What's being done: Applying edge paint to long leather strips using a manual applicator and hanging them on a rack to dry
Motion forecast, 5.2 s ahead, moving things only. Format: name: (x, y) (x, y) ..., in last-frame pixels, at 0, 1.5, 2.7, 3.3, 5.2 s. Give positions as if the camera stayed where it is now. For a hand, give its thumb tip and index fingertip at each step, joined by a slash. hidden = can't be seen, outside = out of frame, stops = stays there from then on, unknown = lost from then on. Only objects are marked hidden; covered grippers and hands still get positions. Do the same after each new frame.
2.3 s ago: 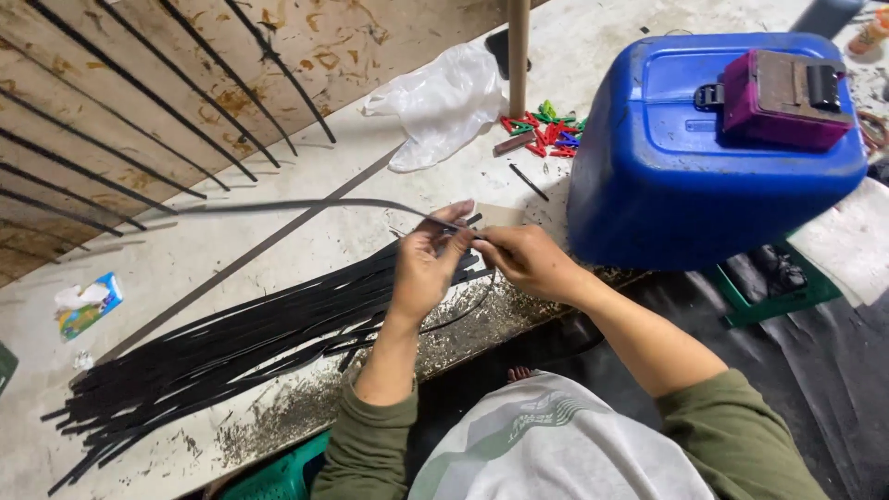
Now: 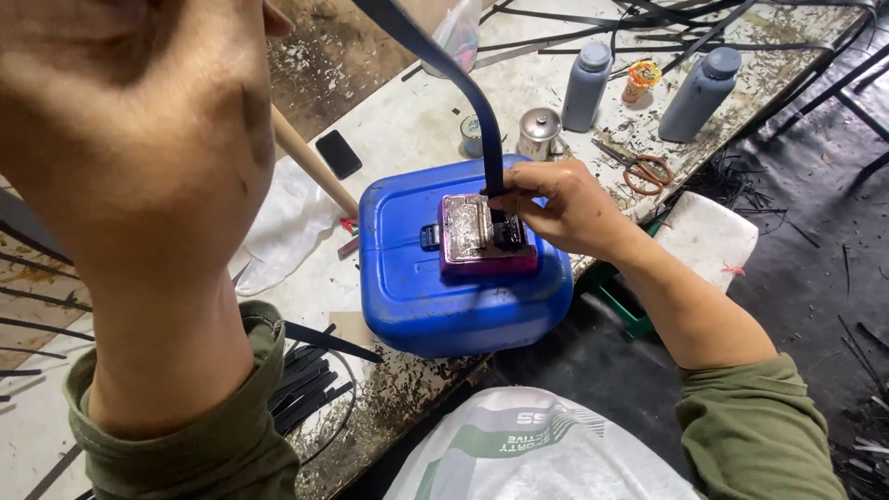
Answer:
long black leather strip: (472, 94) (410, 239) (397, 226) (393, 233) (298, 262)
right hand: (494, 205)/(489, 201) (493, 200)/(484, 200) (500, 206)/(494, 205) (490, 215)/(495, 218) (504, 220)/(505, 219)

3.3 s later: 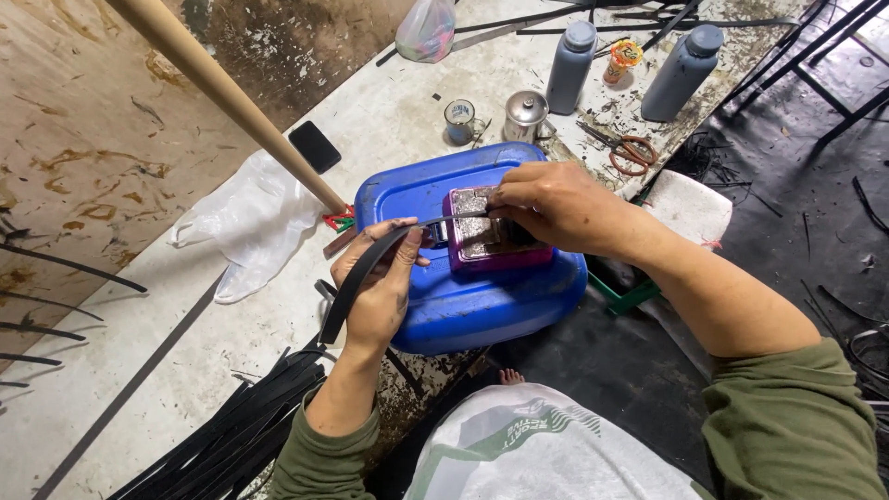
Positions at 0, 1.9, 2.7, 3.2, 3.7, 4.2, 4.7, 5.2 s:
long black leather strip: (396, 233) (291, 270) (457, 216) (460, 221) (485, 214) (506, 210) (521, 212) (472, 222)
right hand: (496, 208)/(501, 211) (508, 212)/(509, 210) (513, 207)/(508, 207) (512, 213)/(518, 210) (537, 207)/(551, 209) (557, 204)/(572, 206) (552, 210)/(558, 202) (522, 211)/(535, 215)

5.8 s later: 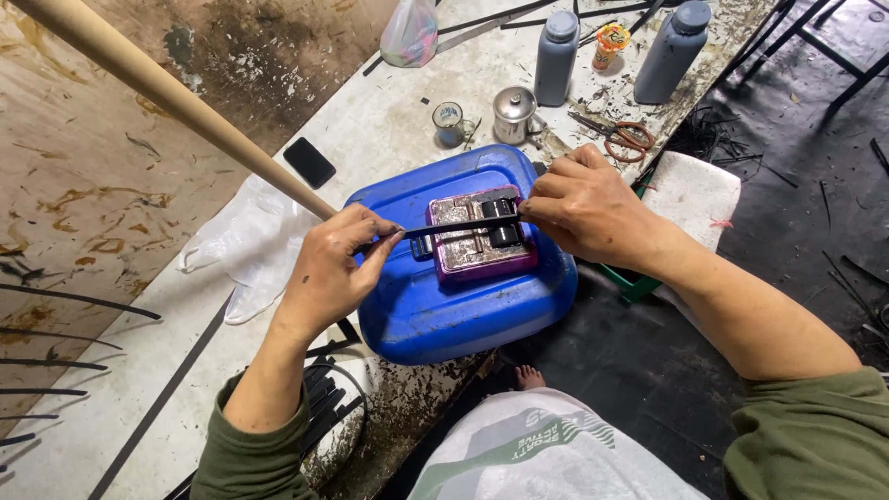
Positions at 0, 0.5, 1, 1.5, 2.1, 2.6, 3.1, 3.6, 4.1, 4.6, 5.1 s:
long black leather strip: (451, 226) (490, 220) (525, 213) (492, 218) (418, 229) (453, 222) (492, 216) (530, 212) (495, 218) (431, 228) (429, 225)
left hand: (398, 233)/(400, 236) (436, 228)/(439, 226) (472, 224)/(470, 222) (481, 227)/(480, 222) (349, 239)/(351, 240) (385, 228)/(383, 229) (424, 223)/(423, 222) (467, 225)/(464, 220) (481, 223)/(476, 218) (379, 244)/(375, 241) (360, 230)/(356, 234)
right hand: (522, 213)/(537, 215) (561, 208)/(570, 212) (585, 209)/(588, 199) (499, 211)/(513, 209) (500, 210)/(517, 212) (536, 206)/(548, 207) (570, 200)/(577, 203) (605, 205)/(610, 202) (502, 213)/(511, 207) (493, 208)/(511, 211) (503, 207)/(525, 207)

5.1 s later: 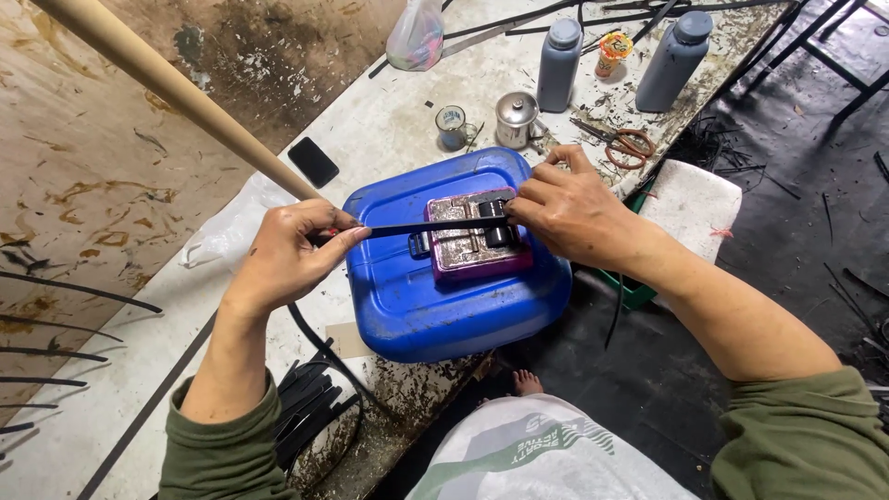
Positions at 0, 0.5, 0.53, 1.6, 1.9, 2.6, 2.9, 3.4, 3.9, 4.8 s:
long black leather strip: (431, 226) (466, 222) (466, 222) (524, 214) (534, 212) (492, 222) (490, 223) (438, 225) (484, 214) (541, 208)
left hand: (363, 229)/(359, 233) (392, 229)/(393, 229) (395, 229)/(395, 229) (458, 219)/(454, 218) (477, 221)/(472, 220) (485, 223)/(473, 222) (476, 228)/(467, 224) (371, 236)/(368, 232) (419, 213)/(417, 213) (482, 213)/(476, 210)
right hand: (504, 210)/(525, 211) (531, 210)/(550, 211) (534, 209)/(552, 211) (592, 208)/(600, 210) (606, 215)/(611, 211) (501, 212)/(511, 208) (498, 213)/(509, 213) (508, 213)/(520, 213) (551, 208)/(562, 210) (597, 222)/(604, 214)

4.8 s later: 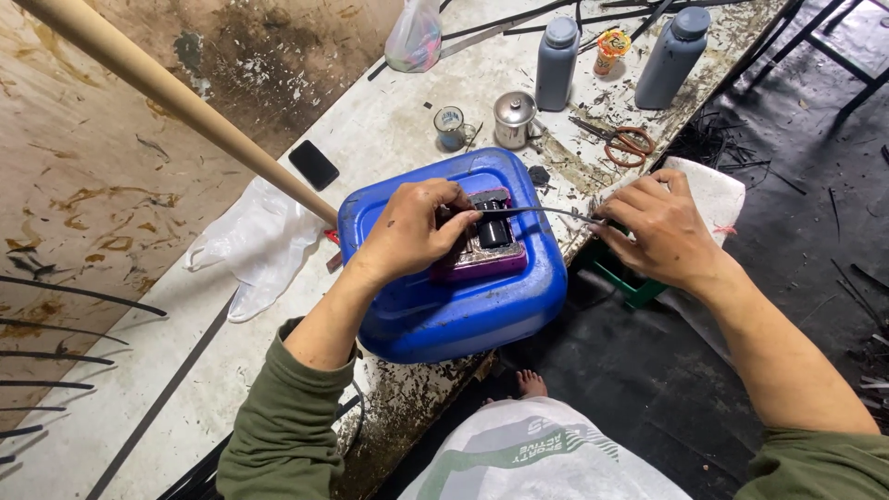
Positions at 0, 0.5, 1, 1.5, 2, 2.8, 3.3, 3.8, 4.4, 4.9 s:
long black leather strip: (535, 210) (487, 213) (415, 224) (446, 218) (484, 214) (534, 211) (486, 212) (463, 218) (438, 215) (476, 212)
left hand: (475, 215)/(469, 212) (478, 219)/(470, 216) (340, 235)/(337, 233) (369, 217)/(368, 217) (414, 213)/(412, 214) (467, 215)/(463, 213) (471, 219)/(468, 216) (432, 227)/(435, 219) (370, 213)/(367, 212) (408, 209)/(402, 207)
right hand: (592, 222)/(599, 215) (492, 212)/(499, 208) (487, 210)/(502, 211) (518, 209)/(530, 207) (555, 207)/(564, 208) (603, 218)/(609, 215) (497, 213)/(495, 204) (484, 211)/(498, 210) (505, 211)/(516, 210) (538, 209)/(550, 210)

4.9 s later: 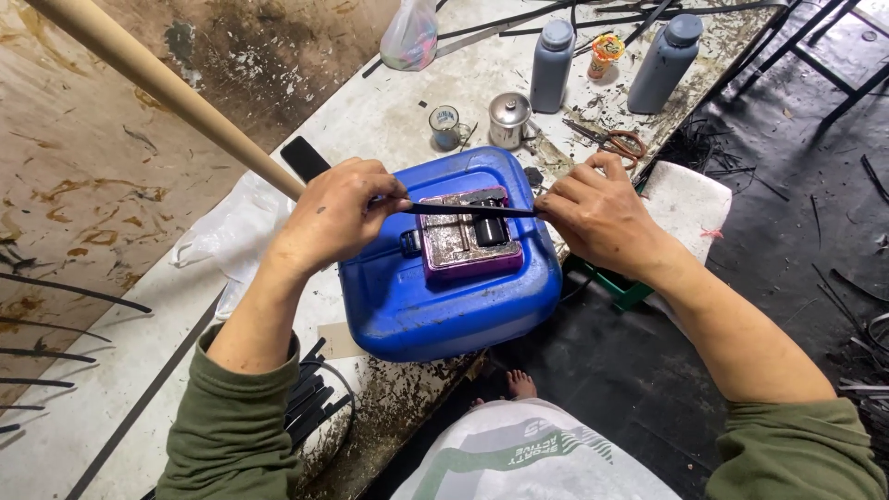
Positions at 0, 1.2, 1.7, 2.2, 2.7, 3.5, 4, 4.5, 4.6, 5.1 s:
long black leather strip: (475, 210) (425, 221) (454, 219) (501, 215) (537, 214) (490, 216) (457, 223) (496, 219) (498, 219) (523, 215)
left hand: (407, 205)/(401, 203) (355, 221)/(354, 221) (388, 220)/(385, 219) (432, 218)/(430, 215) (469, 221)/(465, 215) (479, 223)/(475, 222) (410, 225)/(406, 220) (447, 221)/(441, 220) (448, 221)/(442, 219) (470, 223)/(466, 218)
right hand: (536, 208)/(548, 209) (492, 209)/(506, 206) (518, 209)/(532, 207) (566, 208)/(573, 208) (600, 215)/(602, 214) (497, 214)/(505, 214) (504, 212)/(514, 214) (542, 207)/(546, 211) (544, 206)/(548, 209) (576, 206)/(575, 205)

